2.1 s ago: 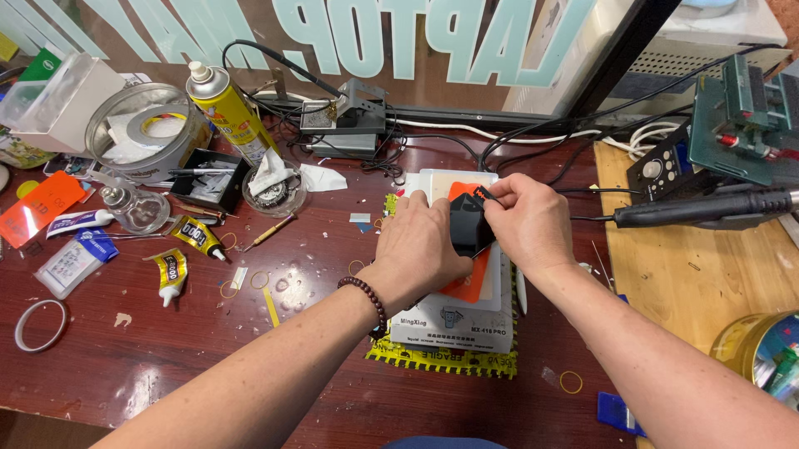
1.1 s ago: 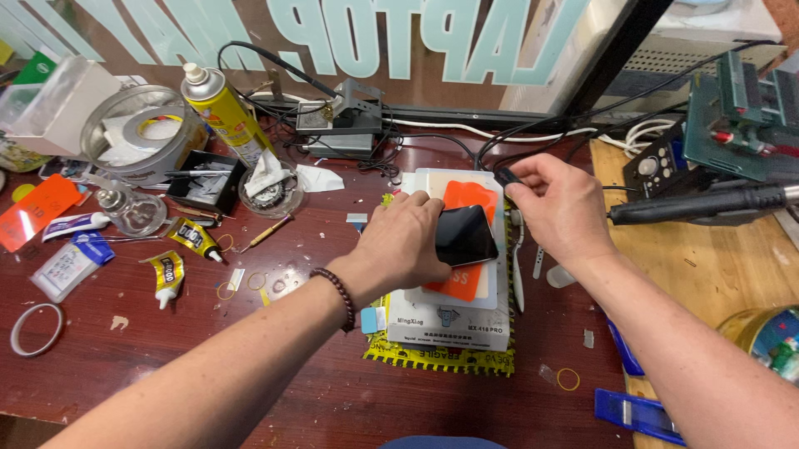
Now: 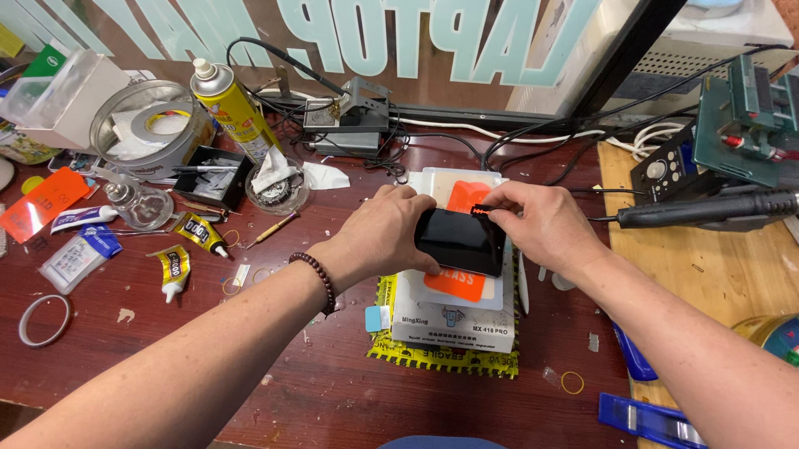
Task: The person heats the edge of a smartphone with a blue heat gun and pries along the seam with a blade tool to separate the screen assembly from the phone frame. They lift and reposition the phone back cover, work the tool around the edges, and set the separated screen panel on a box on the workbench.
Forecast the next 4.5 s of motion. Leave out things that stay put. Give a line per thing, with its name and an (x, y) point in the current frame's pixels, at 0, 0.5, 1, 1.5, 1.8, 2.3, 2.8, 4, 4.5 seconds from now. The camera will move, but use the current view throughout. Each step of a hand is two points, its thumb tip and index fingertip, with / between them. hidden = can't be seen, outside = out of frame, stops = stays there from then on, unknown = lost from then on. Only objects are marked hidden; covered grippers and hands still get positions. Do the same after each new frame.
smartphone body frame: (439, 238) (441, 239) (444, 240) (440, 240) (442, 238) (445, 239) (443, 214) (462, 225) (478, 215)
copper-backed phone screen panel: (452, 241) (451, 240) (444, 240) (440, 240) (442, 238) (445, 239) (443, 216) (479, 230) (490, 217)
black razor blade: (483, 210) (483, 209) (482, 209) (480, 215) (483, 212) (484, 207) (482, 188) (488, 210) (494, 202)
orange GLASS plastic card: (457, 277) (457, 277) (457, 277) (457, 277) (457, 277) (457, 277) (457, 277) (463, 260) (599, 202)
translucent perforated silicone mat: (438, 190) (438, 190) (438, 190) (438, 190) (438, 190) (438, 190) (438, 190) (438, 190) (548, 183)
left hand: (432, 276)/(430, 210) (432, 276)/(429, 209) (412, 270)/(403, 175) (399, 267)/(397, 185) (400, 264)/(399, 193) (401, 266)/(399, 196) (404, 224)/(395, 178) (476, 216)/(468, 210) (484, 210)/(475, 202)
right hand: (493, 215)/(489, 202) (492, 213)/(488, 201) (493, 215)/(490, 203) (490, 221)/(488, 208) (492, 220)/(489, 210) (492, 211)/(490, 208) (489, 196)/(483, 186) (489, 216)/(499, 202) (611, 181)/(606, 166)

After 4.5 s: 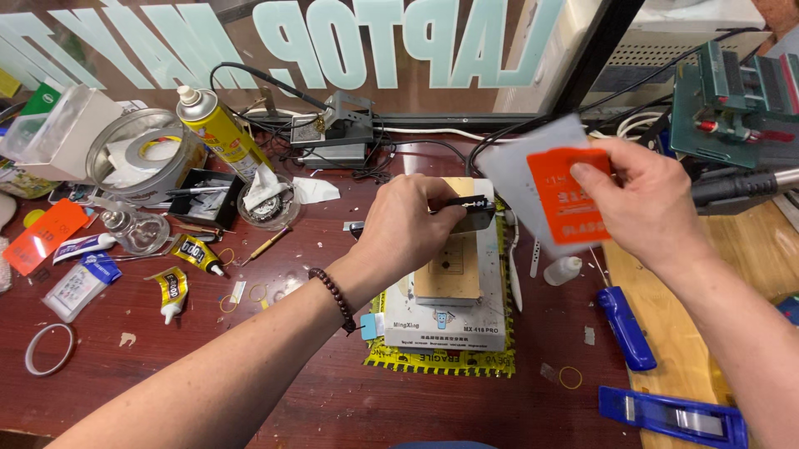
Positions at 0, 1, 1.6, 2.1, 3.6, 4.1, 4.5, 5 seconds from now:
smartphone body frame: (454, 217) (462, 216) (389, 176) (325, 183) (454, 223) stops
copper-backed phone screen panel: (467, 218) (472, 219) (394, 177) (331, 185) (459, 226) stops
black razor blade: (469, 203) (474, 199) (389, 147) (322, 156) (463, 203) stops
orange GLASS plastic card: (572, 196) (564, 267) (582, 225) (475, 210) (526, 212) (518, 222) stops
translucent perforated silicone mat: (519, 181) (519, 253) (526, 275) (429, 237) (445, 259) stops
left hand: (459, 211)/(452, 204) (465, 208)/(456, 201) (384, 163)/(372, 163) (317, 167)/(307, 167) (455, 211)/(447, 204) stops
right hand: (583, 175)/(578, 161) (556, 236)/(565, 236) (566, 171)/(553, 165) (482, 180)/(487, 176) (545, 200)/(531, 190) (536, 209)/(528, 200) stops

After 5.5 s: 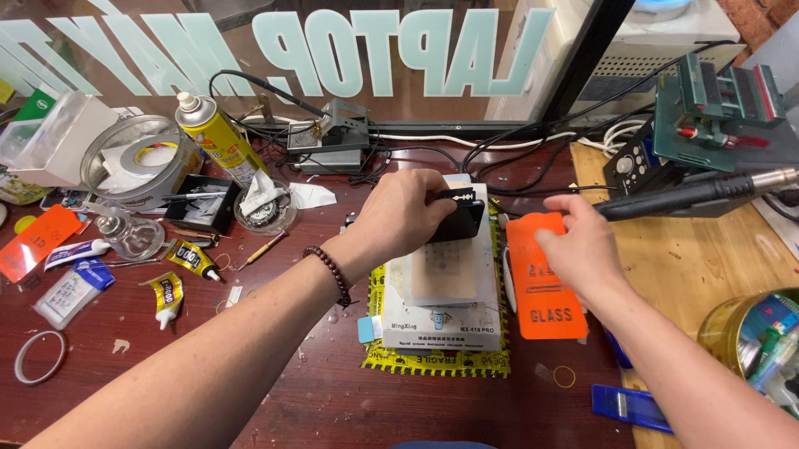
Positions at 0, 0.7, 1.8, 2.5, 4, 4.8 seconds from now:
smartphone body frame: (449, 223) (451, 225) (437, 225) (437, 223) (433, 223) (424, 214)
copper-backed phone screen panel: (454, 224) (456, 226) (439, 229) (439, 227) (433, 229) (431, 214)
black razor blade: (458, 196) (460, 199) (440, 200) (437, 196) (436, 196) (440, 181)
orange GLASS plastic card: (546, 276) (535, 336) stops
left hand: (450, 205)/(443, 200) (452, 209)/(443, 204) (429, 213)/(445, 195) (428, 211)/(445, 189) (430, 210)/(443, 190) (416, 239)/(409, 186)
right hand: (542, 231)/(550, 201) (497, 200)/(493, 176) (464, 204)/(459, 199) (461, 201)/(455, 194) (458, 202)/(453, 195) (451, 178)/(451, 171)

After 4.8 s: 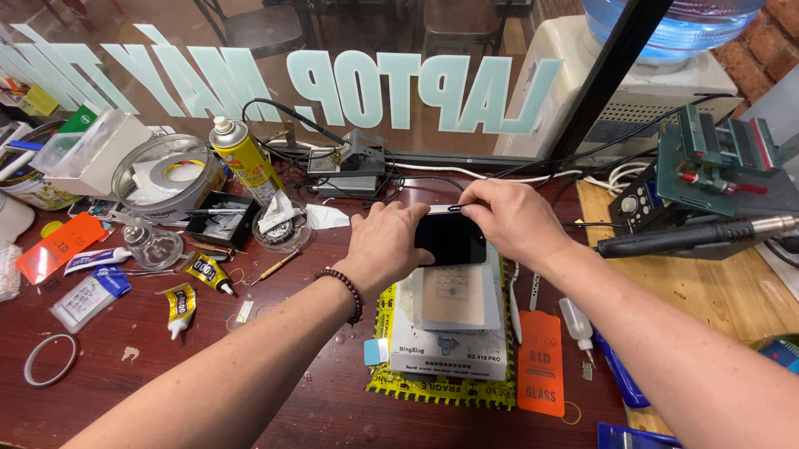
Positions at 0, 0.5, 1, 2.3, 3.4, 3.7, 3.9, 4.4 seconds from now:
smartphone body frame: (437, 239) (435, 239) (440, 245) (456, 255) (453, 262) (444, 256) (434, 250) (432, 242)
copper-backed phone screen panel: (444, 239) (443, 240) (447, 247) (463, 262) (458, 272) (443, 276) (426, 277) (426, 281)
black razor blade: (454, 210) (451, 208) (461, 218) (542, 287) hidden hidden hidden hidden
left hand: (429, 262)/(424, 213) (427, 263)/(424, 212) (429, 267)/(425, 217) (451, 271)/(444, 255) (431, 273)/(441, 264) (421, 250)/(419, 227) (411, 240)/(404, 236) (414, 221)/(409, 225)
right hand: (465, 207)/(465, 200) (462, 209)/(465, 202) (470, 225)/(471, 217) (546, 295)/(548, 284) (487, 274)/(480, 267) (485, 280)/(488, 272) (484, 280)/(478, 269) (487, 288)/(491, 259)

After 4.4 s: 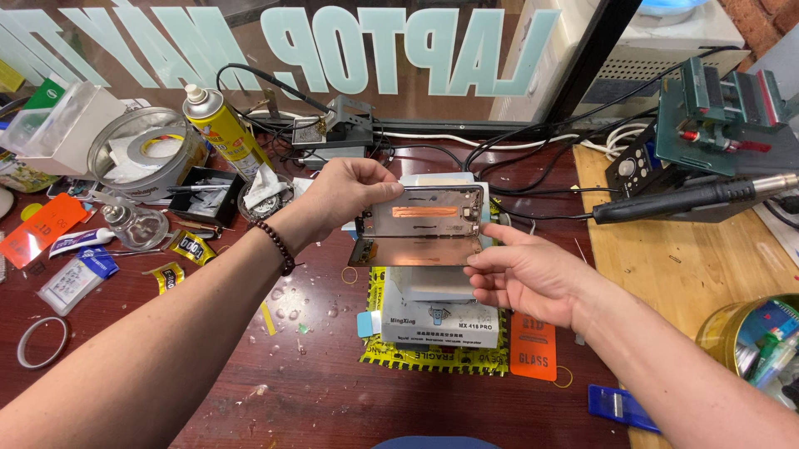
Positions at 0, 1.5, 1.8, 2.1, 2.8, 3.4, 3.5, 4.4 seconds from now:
smartphone body frame: (419, 212) (397, 207) (402, 192) (403, 190) (406, 196) (404, 203) stops
copper-backed phone screen panel: (415, 252) (433, 249) (447, 233) (452, 229) (456, 232) stops
left hand: (400, 190)/(395, 194) (368, 190)/(375, 197) (370, 179)/(382, 186) (372, 178)/(384, 183) (373, 183)/(387, 189) (372, 192)/(381, 194) (372, 193)/(380, 194) (371, 190)/(388, 198)
right hand: (476, 257)/(481, 227) (495, 215)/(482, 219) (506, 191)/(489, 194) stops

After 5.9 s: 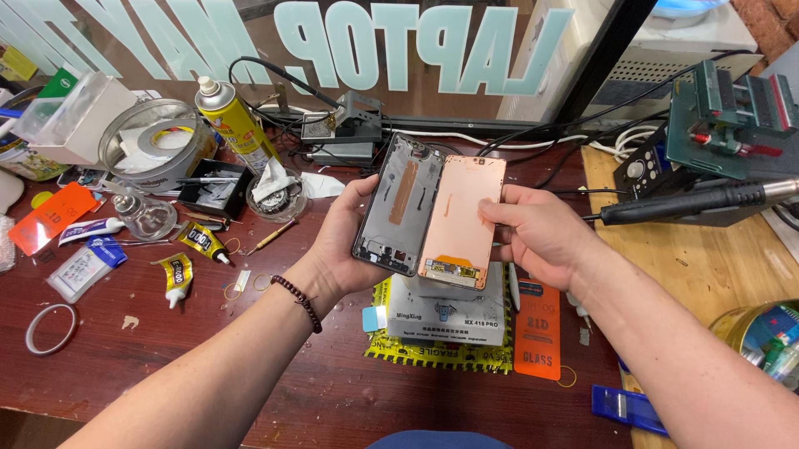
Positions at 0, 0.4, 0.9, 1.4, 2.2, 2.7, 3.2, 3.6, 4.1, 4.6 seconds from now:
smartphone body frame: (399, 205) (401, 205) (399, 206) (370, 201) (278, 259) (302, 265) (294, 271) (284, 278) stops
copper-backed phone screen panel: (462, 221) (464, 221) (463, 221) (446, 213) (438, 198) (428, 211) (444, 208) (451, 216) (458, 219) (454, 226)
left hand: (375, 176)/(418, 188) (377, 175)/(420, 186) (375, 178)/(415, 187) (348, 178)/(397, 184) (291, 251)/(269, 241) (324, 290)/(299, 250) (390, 194)/(420, 209) (429, 223)/(440, 216) (428, 214)/(447, 217) (431, 229)/(441, 228)
right hand: (483, 205)/(470, 200) (497, 190)/(475, 197) (475, 218)/(463, 203) (459, 216)/(444, 201) (459, 197)/(449, 195) (454, 203)/(439, 202) (474, 198)/(461, 198) (484, 189)/(469, 201) (488, 214)/(478, 213) (481, 210)/(472, 210)

